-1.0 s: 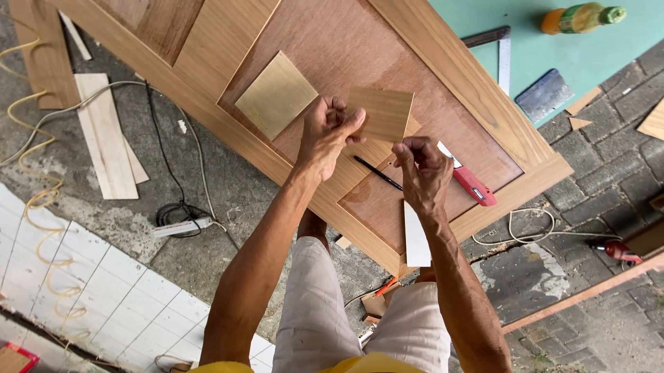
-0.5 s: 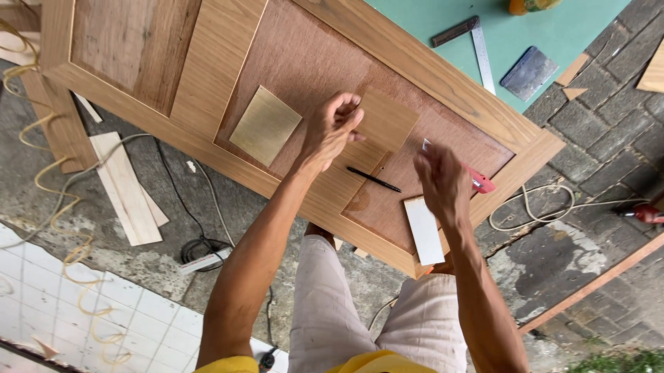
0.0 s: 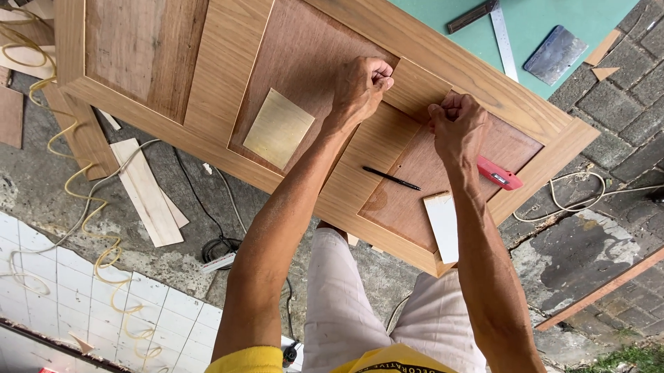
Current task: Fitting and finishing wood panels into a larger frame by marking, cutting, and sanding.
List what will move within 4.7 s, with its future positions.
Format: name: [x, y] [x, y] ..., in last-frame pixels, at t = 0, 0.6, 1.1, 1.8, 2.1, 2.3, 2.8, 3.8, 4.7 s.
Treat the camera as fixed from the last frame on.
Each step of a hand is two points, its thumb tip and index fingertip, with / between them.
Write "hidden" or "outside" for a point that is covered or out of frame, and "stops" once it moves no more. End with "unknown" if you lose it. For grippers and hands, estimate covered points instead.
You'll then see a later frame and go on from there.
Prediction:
black pen: [391, 178] [391, 178] [391, 178] [391, 178] [391, 178] [391, 178] [391, 178] [391, 178] [377, 161]
white rectangular block: [443, 227] [443, 227] [443, 227] [443, 227] [443, 227] [443, 227] [443, 227] [443, 227] [451, 207]
left hand: [393, 80]/[391, 79] [392, 81]/[388, 81] [390, 81]/[387, 82] [391, 77]/[386, 81] [386, 79]/[403, 57] [379, 86]/[408, 55] [388, 104]/[413, 72] [404, 150]/[414, 119] [371, 163]/[372, 155]
right hand: [435, 103]/[437, 109] [430, 107]/[445, 90] [429, 107]/[446, 91] [431, 107]/[448, 97] [433, 110]/[445, 100] [435, 112]/[443, 98] [427, 129]/[447, 91] [467, 169]/[491, 152] [428, 214]/[462, 205]

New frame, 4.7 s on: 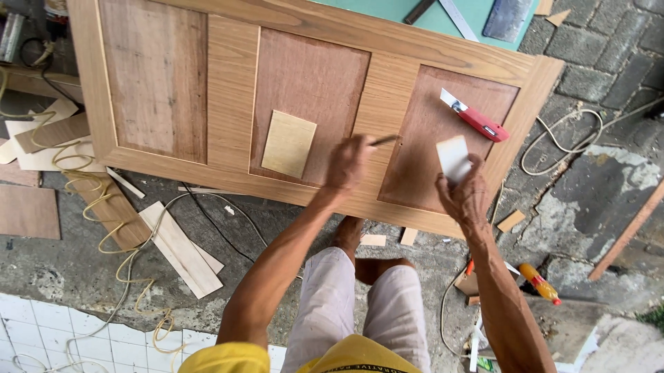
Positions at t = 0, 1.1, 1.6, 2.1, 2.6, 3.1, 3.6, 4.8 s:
black pen: [378, 143] [293, 137] [287, 132] [279, 116] stops
white rectangular block: [455, 166] [390, 99] [349, 214] [374, 135] [363, 191] [378, 178] [385, 124] [348, 227]
left hand: [373, 148]/[372, 141] [302, 138]/[291, 126] [300, 147]/[291, 130] [291, 152]/[277, 129] stops
right hand: [437, 178]/[465, 160] [374, 78]/[408, 72] [338, 192]/[363, 185] [365, 105]/[395, 122] [354, 163]/[375, 181] [372, 148]/[394, 165] [375, 99]/[393, 114] [338, 204]/[357, 219]

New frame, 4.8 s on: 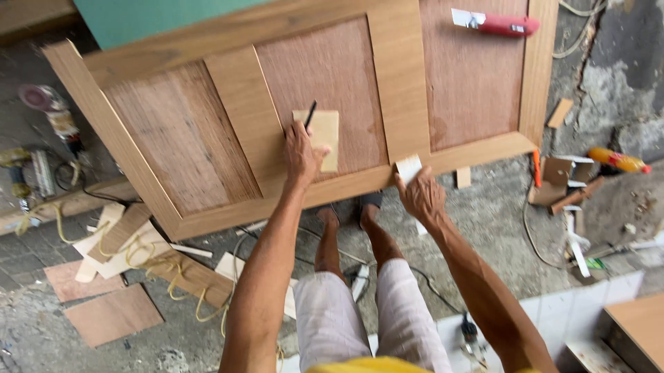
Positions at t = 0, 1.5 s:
black pen: [309, 117] [191, 182]
white rectangular block: [415, 192] [282, 158]
left hand: [330, 151]/[309, 133] [221, 190]/[196, 195]
right hand: [396, 176]/[420, 181] [261, 156]/[271, 127]

